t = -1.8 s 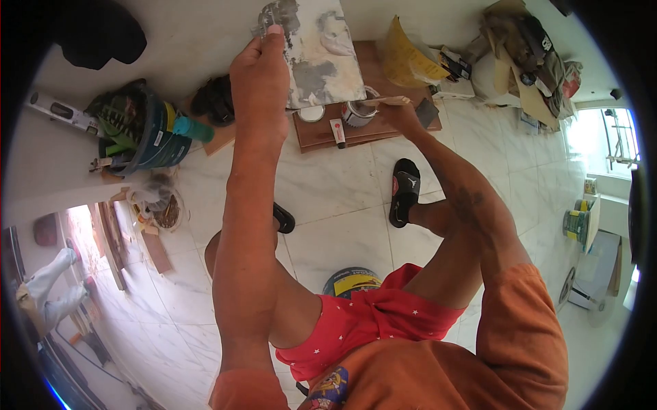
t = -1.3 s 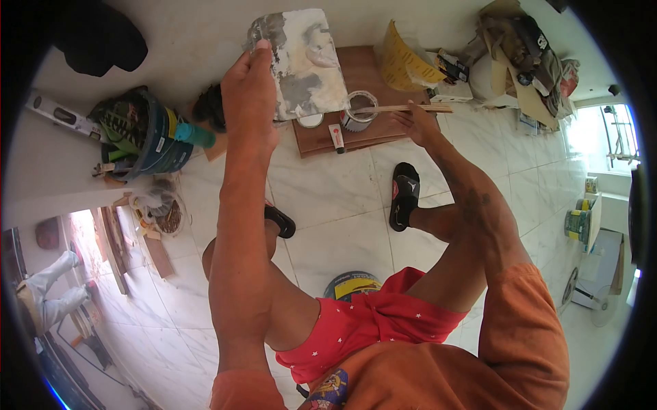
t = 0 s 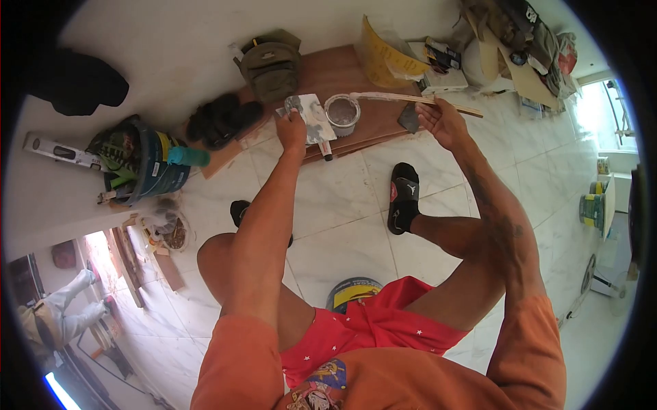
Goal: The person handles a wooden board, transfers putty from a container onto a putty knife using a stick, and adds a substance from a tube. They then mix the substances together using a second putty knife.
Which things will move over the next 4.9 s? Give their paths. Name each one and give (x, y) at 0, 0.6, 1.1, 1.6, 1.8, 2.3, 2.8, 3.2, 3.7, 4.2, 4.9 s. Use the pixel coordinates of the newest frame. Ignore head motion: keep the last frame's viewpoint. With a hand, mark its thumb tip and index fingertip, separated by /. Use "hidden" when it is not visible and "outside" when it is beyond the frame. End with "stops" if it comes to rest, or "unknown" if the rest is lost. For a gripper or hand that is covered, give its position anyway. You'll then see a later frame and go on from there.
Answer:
wide putty-stained putty knife: (311, 118) (321, 101) (283, 104) (242, 106) (237, 104) (229, 108) (232, 108) (233, 109) (231, 108) (220, 104) (202, 102)
long wooden stick: (418, 99) (415, 81) (426, 70) (388, 61) (385, 57) (379, 55) (380, 57) (387, 60) stops
left hand: (294, 108)/(301, 117) (300, 92)/(311, 99) (250, 91)/(269, 92) (201, 103)/(229, 95) (193, 98)/(224, 90) (184, 101)/(213, 95) (191, 101)/(215, 92) (190, 100)/(219, 93) (189, 102)/(217, 92) (179, 104)/(206, 92) (163, 111)/(184, 101)
right hand: (436, 97)/(428, 101) (441, 75)/(428, 81) (465, 68)/(434, 65) (469, 61)/(421, 57) (457, 53)/(417, 54) (455, 50)/(415, 53) (444, 51)/(411, 51) (447, 57)/(416, 51) (447, 59)/(413, 47) (453, 77)/(414, 49) (450, 87)/(421, 51)

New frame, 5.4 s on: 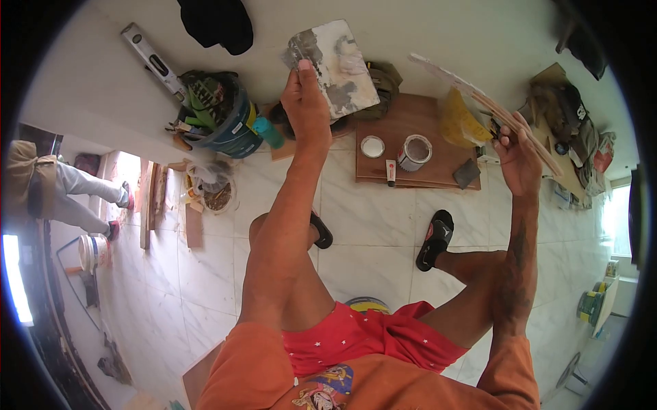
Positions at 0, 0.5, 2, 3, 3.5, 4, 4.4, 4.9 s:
wide putty-stained putty knife: (337, 70) (345, 79) (376, 94) (405, 129) (420, 128) (409, 113) (397, 102) (379, 96)
long wooden stick: (493, 107) (479, 129) (461, 154) (497, 145) (508, 149) (506, 144) (496, 138) (487, 129)
left hand: (302, 63)/(324, 70) (313, 69)/(329, 86) (348, 75)/(362, 88) (392, 115)/(397, 122) (406, 111)/(412, 116) (391, 97)/(399, 101) (374, 88)/(385, 92) (356, 83)/(367, 86)
right hand: (526, 134)/(510, 112) (484, 124)/(474, 128) (457, 148)/(453, 150) (513, 148)/(505, 149) (526, 152)/(510, 146) (525, 153)/(506, 138) (520, 148)/(501, 133) (514, 149)/(496, 127)

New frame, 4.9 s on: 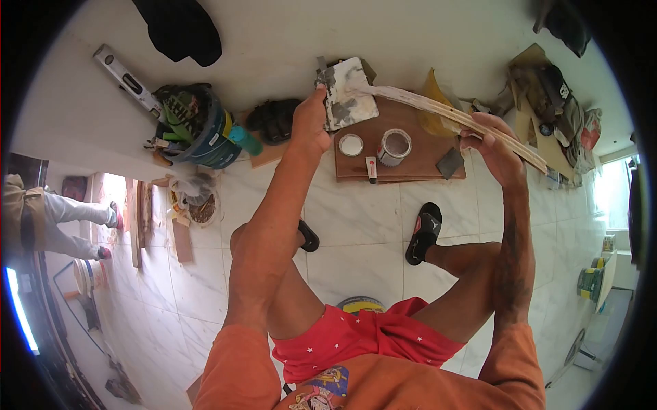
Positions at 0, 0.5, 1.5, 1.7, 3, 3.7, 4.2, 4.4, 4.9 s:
wide putty-stained putty knife: (347, 94) (348, 94) (316, 77) (300, 73) (313, 86) (304, 90) (255, 101) (240, 106) (207, 117)
long wooden stick: (462, 118) (464, 110) (457, 98) (455, 101) (405, 149) stops
left hand: (321, 84)/(334, 86) (319, 82)/(331, 84) (282, 70)/(301, 68) (264, 68)/(281, 65) (280, 72)/(299, 79) (273, 80)/(289, 87) (279, 112)/(274, 105) (257, 121)/(255, 114) (200, 135)/(205, 122)
right hand: (493, 137)/(472, 115) (492, 126)/(470, 104) (496, 122)/(475, 101) (488, 107)/(465, 102) (419, 156)/(410, 159) (399, 166)/(394, 172) (379, 195)/(377, 199) (374, 194)/(374, 200) (330, 164)/(335, 166)

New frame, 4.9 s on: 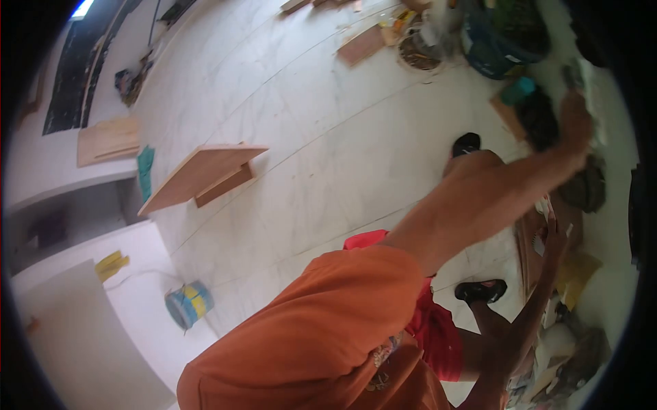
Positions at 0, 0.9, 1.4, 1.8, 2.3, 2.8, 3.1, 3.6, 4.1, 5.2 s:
wide putty-stained putty knife: (590, 108) (617, 224) (614, 228) (614, 221) (609, 216) (609, 217) (607, 226) (606, 228) (607, 227) (607, 237)
white tube with red print: hidden (591, 257) (592, 259) (590, 253) (593, 248) (595, 257) (595, 270) (593, 270) (595, 271) (584, 241)
black tube cap: hidden (587, 286) (589, 290) (589, 280) (588, 283) (588, 295) (586, 315) (585, 318) (587, 319) (583, 310)
left hand: (574, 97)/(579, 96) (616, 204)/(610, 216) (616, 209)/(607, 220) (615, 203)/(605, 211) (611, 202)/(603, 194) (613, 212)/(603, 203) (610, 222)/(600, 214) (606, 225)/(598, 217) (609, 222)/(599, 218) (608, 220)/(608, 226)
right hand: (551, 218)/(546, 218) (588, 291)/(599, 285) (587, 294)/(602, 290) (583, 292)/(599, 288) (579, 294)/(600, 290) (577, 292)/(584, 288) (579, 307)/(583, 306) (578, 309)/(586, 304) (579, 312)/(587, 307) (588, 320)/(595, 304)

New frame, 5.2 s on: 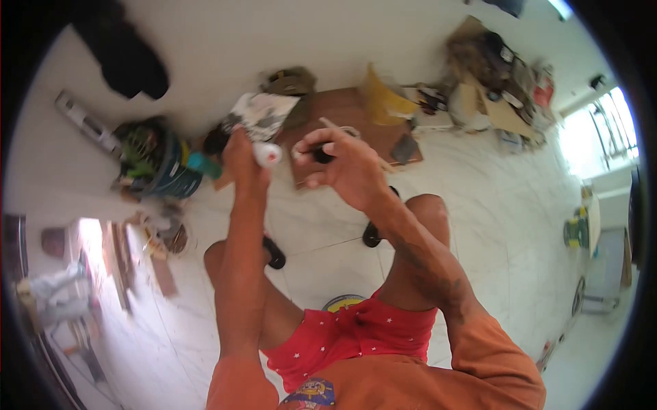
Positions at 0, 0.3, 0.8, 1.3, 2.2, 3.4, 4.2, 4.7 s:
wide putty-stained putty knife: (262, 115) (264, 113) (249, 114) (286, 155) (300, 159) (324, 149) (328, 153) (330, 156)
white tube with red print: (267, 155) (278, 153) (343, 145) (371, 158) (374, 138) (392, 108) (391, 115) (391, 116)
black tube cap: (322, 154) (297, 179) hidden hidden hidden (401, 128) (397, 133) (397, 133)
left hand: (237, 125)/(251, 118) (238, 124)/(259, 118) (217, 124)/(233, 119) (260, 138)/(276, 141) (276, 142)/(291, 146) (296, 139)/(313, 140) (299, 141)/(318, 146) (304, 143)/(320, 158)
right hand: (324, 146)/(308, 137) (266, 188)/(281, 156) (349, 131)/(341, 131) (369, 148)/(357, 147) (378, 131)/(366, 123) (410, 92)/(386, 105) (392, 102)/(386, 114) (389, 103)/(383, 115)

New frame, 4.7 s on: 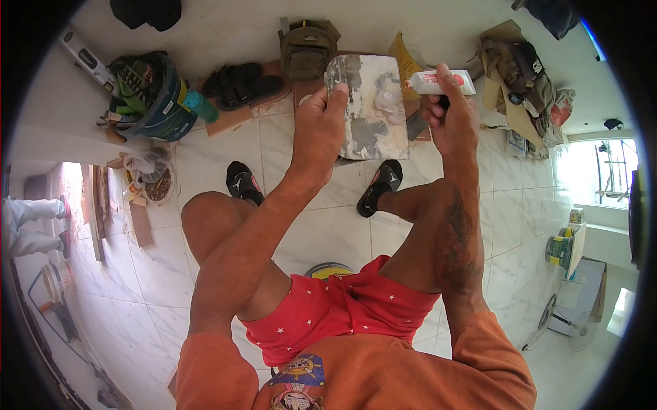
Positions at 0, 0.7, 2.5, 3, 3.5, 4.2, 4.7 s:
right hand: (444, 70)/(431, 80) (442, 71)/(432, 79) (437, 71)/(429, 81) (437, 70)/(427, 84) (432, 71)/(428, 83) stops

